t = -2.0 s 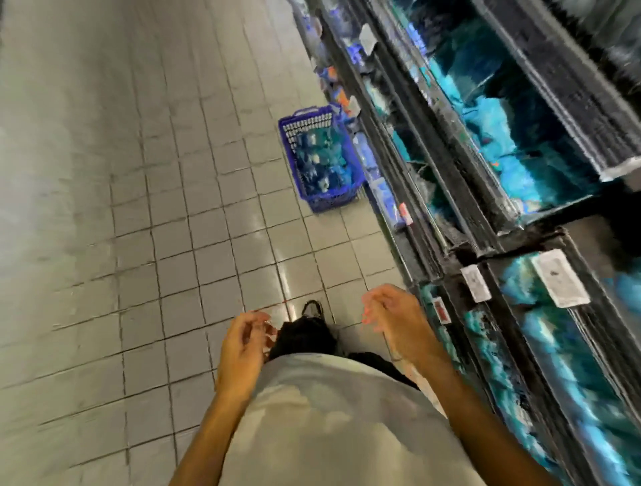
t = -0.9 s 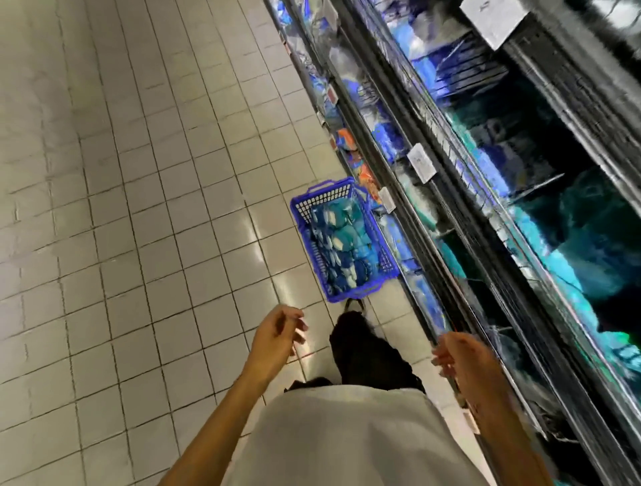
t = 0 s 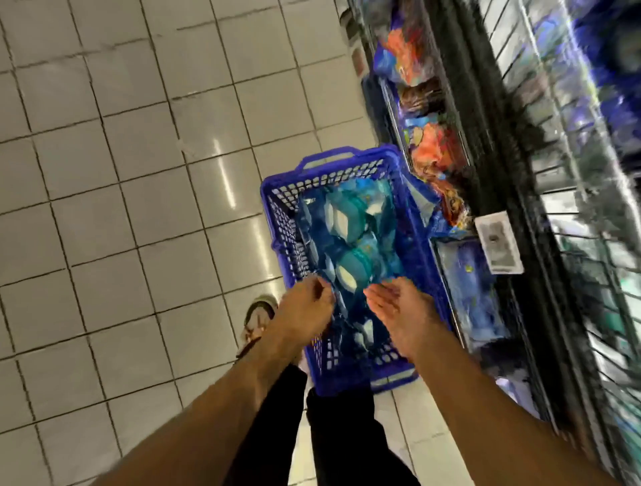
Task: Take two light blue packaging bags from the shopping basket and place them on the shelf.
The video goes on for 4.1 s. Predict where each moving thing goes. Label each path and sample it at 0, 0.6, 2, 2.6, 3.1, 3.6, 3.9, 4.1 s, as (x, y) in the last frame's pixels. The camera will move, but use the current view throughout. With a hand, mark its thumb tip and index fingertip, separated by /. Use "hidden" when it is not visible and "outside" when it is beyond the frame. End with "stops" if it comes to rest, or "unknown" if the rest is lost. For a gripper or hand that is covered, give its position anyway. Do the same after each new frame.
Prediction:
light blue salt pouch: (363, 251) (369, 262) hidden hidden hidden hidden hidden hidden
light blue salt pouch: (363, 269) (378, 277) hidden hidden hidden hidden hidden hidden
left hand: (328, 286)/(332, 297) (370, 267)/(361, 260) unknown
right hand: (386, 284)/(376, 287) (390, 224)/(383, 223) unknown

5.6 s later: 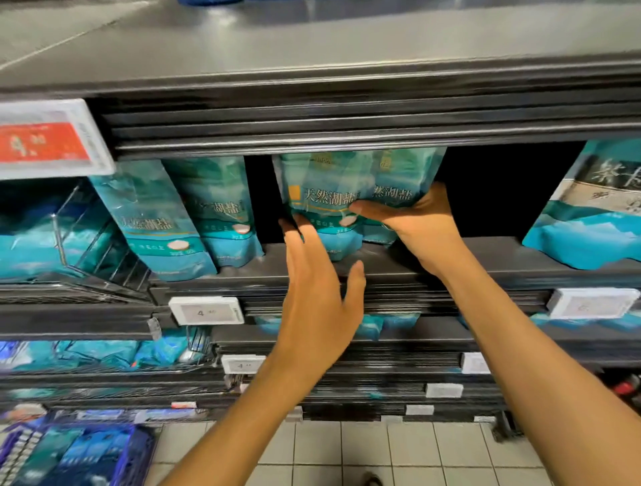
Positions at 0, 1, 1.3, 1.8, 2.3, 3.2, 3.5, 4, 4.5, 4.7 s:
light blue salt pouch: (322, 198) (279, 193) (277, 197) (278, 199) (278, 199) hidden hidden hidden hidden hidden
light blue salt pouch: (399, 190) (346, 190) (351, 199) (351, 200) (348, 204) hidden hidden hidden hidden hidden
left hand: (358, 264)/(313, 224) (330, 288)/(286, 232) (323, 290)/(275, 236) (309, 291)/(278, 246) (222, 362)/(232, 353) outside outside outside outside outside
right hand: (353, 209)/(367, 180) (317, 237)/(328, 206) (323, 247)/(349, 220) (325, 252)/(339, 229) (360, 352)/(354, 340) outside outside outside outside outside

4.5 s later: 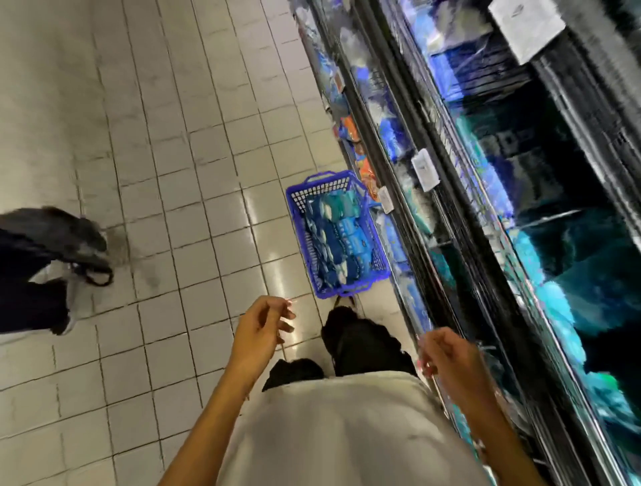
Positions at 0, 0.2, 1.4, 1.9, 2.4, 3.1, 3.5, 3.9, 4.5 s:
light blue salt pouch: (340, 201) (340, 201) (334, 196) (329, 200) (324, 206) (261, 150) (291, 90) (410, 204) outside
light blue salt pouch: (338, 207) (338, 207) (338, 204) (342, 221) (335, 234) (337, 189) (392, 184) (432, 368) outside
left hand: (276, 301)/(290, 310) (267, 280)/(281, 285) (329, 193)/(325, 194) unknown
right hand: (423, 341)/(421, 349) (390, 270)/(389, 272) (334, 198)/(343, 208) (335, 217)/(339, 219) (335, 230)/(338, 228) (334, 183)/(341, 178) (386, 169)/(401, 171) (451, 366)/(475, 366) outside

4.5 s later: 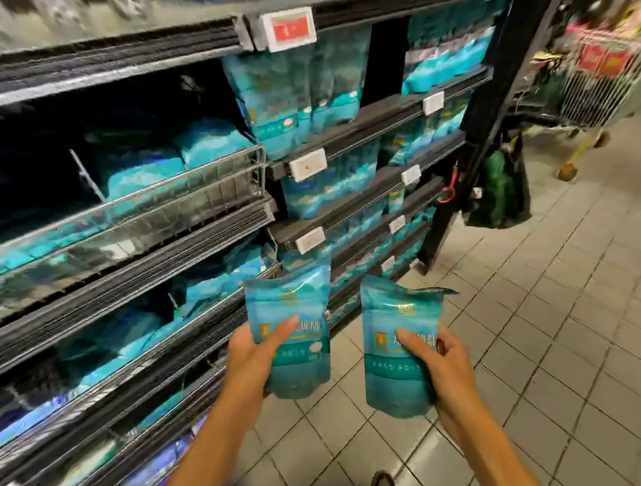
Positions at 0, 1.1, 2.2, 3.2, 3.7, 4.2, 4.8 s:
light blue salt pouch: (291, 329) (402, 104) (374, 87) (357, 84) stops
light blue salt pouch: (401, 346) (450, 122) (402, 81) (373, 85) (397, 76) (370, 81) (372, 80)
left hand: (300, 324)/(291, 310) (410, 93)/(402, 91) (381, 74)/(389, 73) (377, 101)/(376, 101) (361, 107)/(358, 105) (357, 105)/(359, 105) (355, 94)/(351, 104)
right hand: (396, 337)/(399, 322) (453, 100)/(453, 97) (405, 65)/(405, 59) (376, 68)/(378, 58) (398, 61)/(405, 54) (369, 64)/(369, 53) (369, 63)/(369, 54)

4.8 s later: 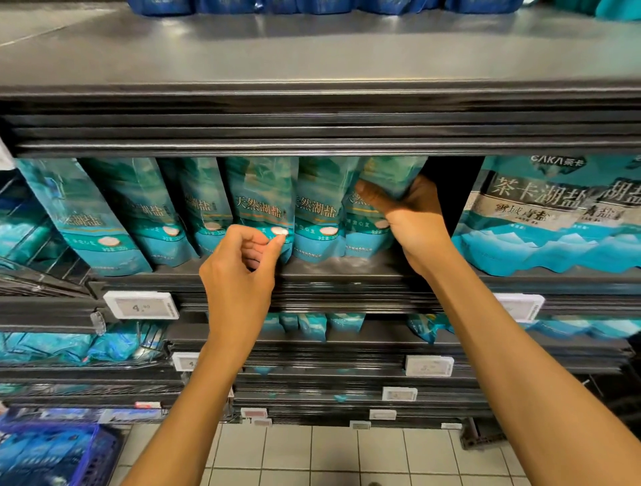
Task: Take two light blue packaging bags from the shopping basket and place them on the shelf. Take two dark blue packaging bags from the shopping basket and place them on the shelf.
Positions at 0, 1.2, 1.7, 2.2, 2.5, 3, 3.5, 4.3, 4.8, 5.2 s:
left hand: (280, 232)/(265, 245) (257, 245)/(270, 253) (231, 353)/(247, 357) outside outside outside outside outside outside outside
right hand: (354, 186)/(362, 170) (381, 223)/(409, 225) (363, 374)/(358, 377) (328, 473)/outside outside outside outside outside outside (41, 463)/(40, 469)

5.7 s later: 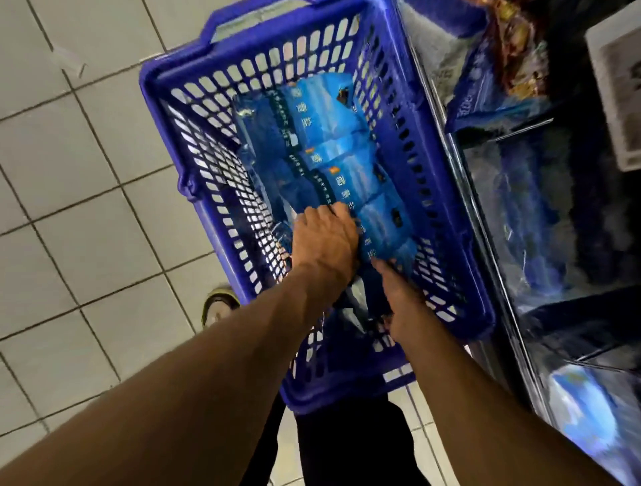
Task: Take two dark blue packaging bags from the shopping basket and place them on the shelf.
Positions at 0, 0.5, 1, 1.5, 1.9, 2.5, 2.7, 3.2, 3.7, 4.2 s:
dark blue salt pouch: (369, 228) (353, 247) (194, 381) hidden hidden hidden hidden hidden hidden hidden
dark blue salt pouch: (381, 276) (382, 282) (386, 470) hidden hidden hidden hidden hidden hidden hidden
left hand: (348, 249)/(330, 215) (353, 287)/(350, 264) outside/(198, 441) unknown
right hand: (370, 255)/(384, 275) (364, 277)/(372, 282) outside/(396, 353) unknown

